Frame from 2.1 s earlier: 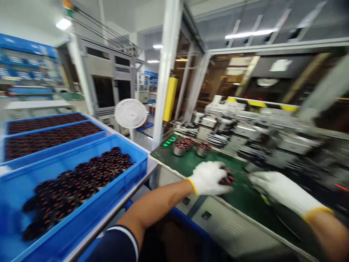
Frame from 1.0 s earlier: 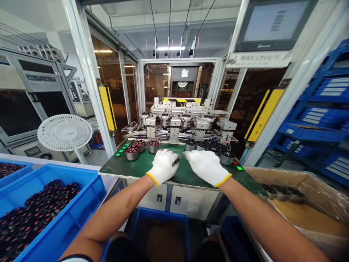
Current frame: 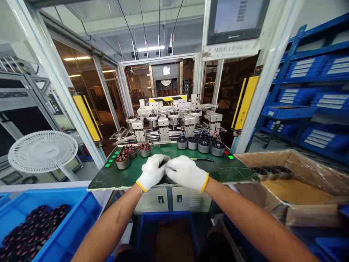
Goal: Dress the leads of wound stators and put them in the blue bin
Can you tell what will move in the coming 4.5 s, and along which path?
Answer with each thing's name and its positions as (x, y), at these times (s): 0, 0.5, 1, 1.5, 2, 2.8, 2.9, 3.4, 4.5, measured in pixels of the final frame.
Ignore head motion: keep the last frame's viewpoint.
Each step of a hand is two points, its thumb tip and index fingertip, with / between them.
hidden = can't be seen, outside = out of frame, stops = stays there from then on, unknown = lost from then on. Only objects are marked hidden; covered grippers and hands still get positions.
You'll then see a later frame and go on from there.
left hand: (166, 164)/(170, 162) (168, 165)/(171, 163) (158, 176)/(161, 167) (156, 161)/(163, 158) (156, 163)/(158, 160) (156, 162)/(152, 161) (162, 163)/(153, 160) (137, 160)/(139, 162) (161, 178)/(166, 162)
right hand: (168, 167)/(172, 170) (179, 160)/(179, 167) (182, 146)/(181, 150) (165, 162)/(165, 158) (187, 151)/(185, 147) (178, 166)/(178, 166) (177, 165)/(175, 163) (174, 167)/(170, 163) (171, 165)/(165, 165)

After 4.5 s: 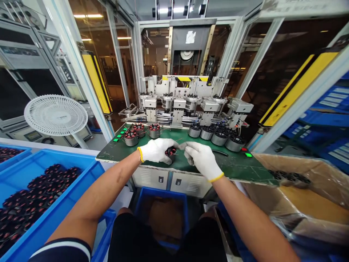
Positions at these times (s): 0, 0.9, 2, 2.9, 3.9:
left hand: (170, 162)/(177, 147) (175, 155)/(173, 148) (169, 169)/(175, 167) (173, 142)/(178, 140) (171, 160)/(175, 158)
right hand: (183, 151)/(176, 150) (169, 173)/(167, 181) (185, 160)/(185, 160) (181, 164)/(179, 164) (177, 159)/(173, 153)

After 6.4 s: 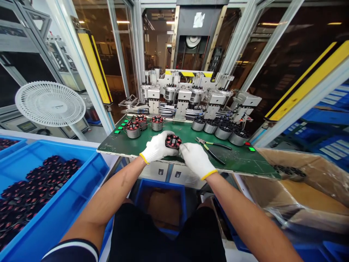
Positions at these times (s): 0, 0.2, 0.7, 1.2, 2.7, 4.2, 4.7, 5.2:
copper-wound stator: (173, 143) (173, 144) (173, 145) (172, 146) (167, 148) hidden (170, 147) (170, 146)
left hand: (177, 152)/(173, 134) (176, 153)/(175, 135) (176, 155)/(175, 136) (173, 157)/(179, 139) (161, 152)/(177, 141) (182, 150)/(174, 141) (174, 152)/(177, 139) (174, 151)/(178, 140)
right hand: (180, 146)/(180, 154) (184, 145)/(179, 154) (183, 138)/(181, 149) (179, 153)/(173, 156) (214, 167)/(208, 164) (163, 125)/(166, 126) (182, 165)/(179, 152) (189, 156)/(183, 145)

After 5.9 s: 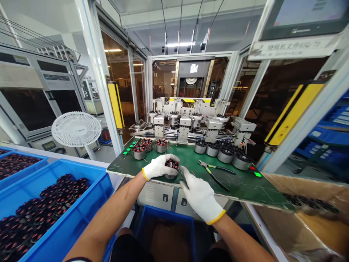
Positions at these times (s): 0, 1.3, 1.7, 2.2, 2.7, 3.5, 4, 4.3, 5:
left hand: (176, 173)/(178, 163) (179, 172)/(181, 163) (179, 173)/(181, 162) (173, 169)/(175, 160) (175, 189)/(175, 190) (179, 154)/(183, 156) (173, 172)/(175, 168) (175, 175)/(178, 169) (180, 170)/(178, 169)
right hand: (184, 180)/(182, 167) (186, 174)/(180, 164) (186, 173)/(182, 169) (184, 173)/(182, 171) (186, 172)/(182, 168) (181, 184)/(180, 184) stops

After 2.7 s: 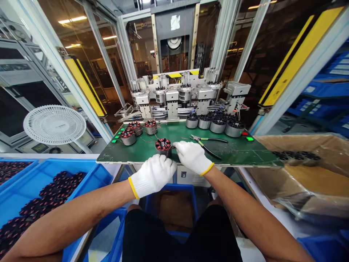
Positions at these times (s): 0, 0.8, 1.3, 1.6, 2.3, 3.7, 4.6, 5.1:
left hand: (167, 166)/(168, 167) (167, 132)/(172, 133) (163, 151)/(166, 147) (166, 154)/(169, 147) (170, 148)/(169, 147) (173, 151)/(170, 146) (169, 155)/(167, 137) (168, 156)/(168, 139)
right hand: (178, 149)/(174, 146) (174, 161)/(173, 161) (172, 162)/(172, 162) (171, 163)/(171, 164) (172, 161)/(173, 162) (184, 150)/(184, 153) (173, 149)/(175, 145) (177, 146)/(178, 147)

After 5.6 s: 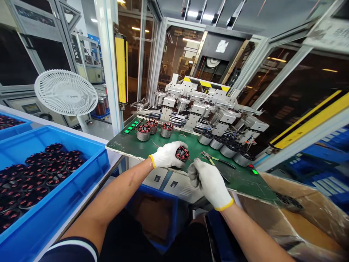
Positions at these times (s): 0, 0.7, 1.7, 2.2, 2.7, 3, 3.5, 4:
right hand: (196, 156)/(187, 162) (180, 165)/(175, 170) (200, 158)/(196, 159) (194, 153)/(190, 151) (184, 161)/(177, 156) (208, 166)/(197, 153) (204, 155)/(198, 151) (190, 143)/(184, 140)

